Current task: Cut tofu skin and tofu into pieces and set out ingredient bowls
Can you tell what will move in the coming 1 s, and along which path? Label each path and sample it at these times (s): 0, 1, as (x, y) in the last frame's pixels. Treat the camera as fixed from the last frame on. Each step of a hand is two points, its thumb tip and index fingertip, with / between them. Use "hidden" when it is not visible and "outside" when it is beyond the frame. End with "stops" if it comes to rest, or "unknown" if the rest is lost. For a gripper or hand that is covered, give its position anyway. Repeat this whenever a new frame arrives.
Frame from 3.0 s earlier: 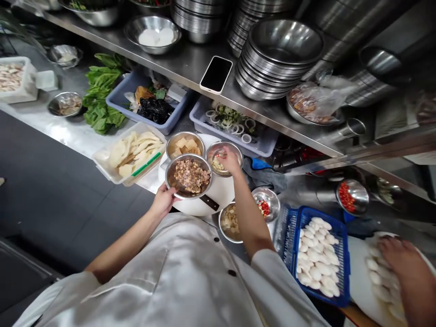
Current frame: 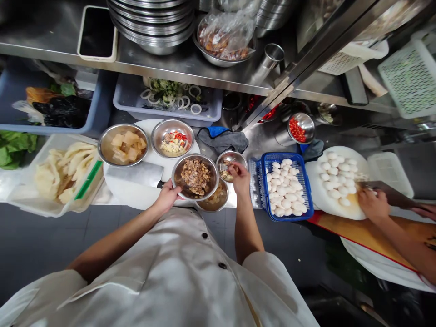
steel bowl of chopped meat: (195, 177) (170, 181)
left hand: (183, 190)/(182, 181) (160, 196)/(156, 186)

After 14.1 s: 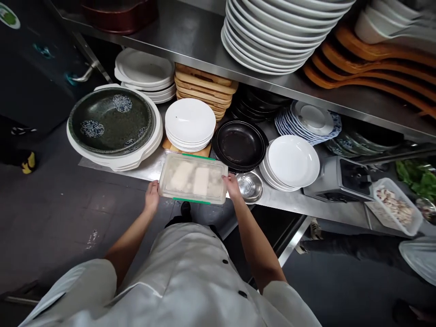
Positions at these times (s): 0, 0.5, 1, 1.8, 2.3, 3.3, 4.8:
translucent rectangular lid: (193, 177) (196, 177) (194, 176) (191, 178) (190, 179) (244, 120) (263, 135)
handful of diced tofu: hidden hidden hidden hidden hidden (211, 177) (210, 188)
left hand: (158, 184)/(160, 182) (166, 178)/(163, 172) (164, 173)/(161, 169) (186, 201)/(182, 198) (192, 201)/(193, 194) (187, 203)/(189, 203) (206, 194)/(204, 187)
right hand: (224, 177)/(225, 177) (220, 189)/(224, 191) (216, 188)/(223, 193) (208, 156)/(204, 156) (192, 164)/(200, 156) (252, 131)/(248, 126) (201, 183)/(200, 183)

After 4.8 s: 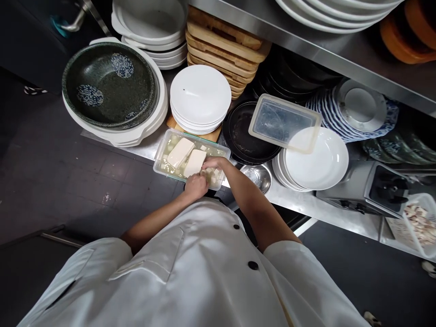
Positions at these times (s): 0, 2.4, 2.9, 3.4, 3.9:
handful of diced tofu: (213, 175) (241, 177) stops
left hand: (207, 183)/(205, 175) (215, 173)/(219, 168) (193, 178)/(189, 163) (191, 179)/(190, 154) (191, 178)/(190, 152)
right hand: (203, 170)/(203, 170) (259, 190)/(259, 186) (210, 172)/(206, 160) (201, 165)/(202, 154) (201, 181)/(198, 175)

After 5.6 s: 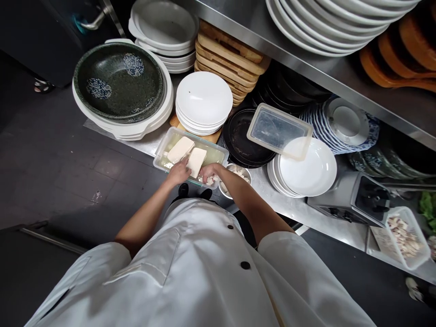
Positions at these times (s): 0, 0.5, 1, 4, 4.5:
white tofu block: (196, 162) (196, 161) (198, 160) (211, 163) (211, 163)
handful of diced tofu: hidden (214, 169) (238, 177) (236, 178) hidden
handful of diced tofu: hidden hidden hidden (182, 168) (170, 160)
left hand: (189, 170)/(189, 162) (186, 171)/(188, 166) (198, 161)/(192, 152) (176, 174)/(178, 167) (181, 166)/(178, 159)

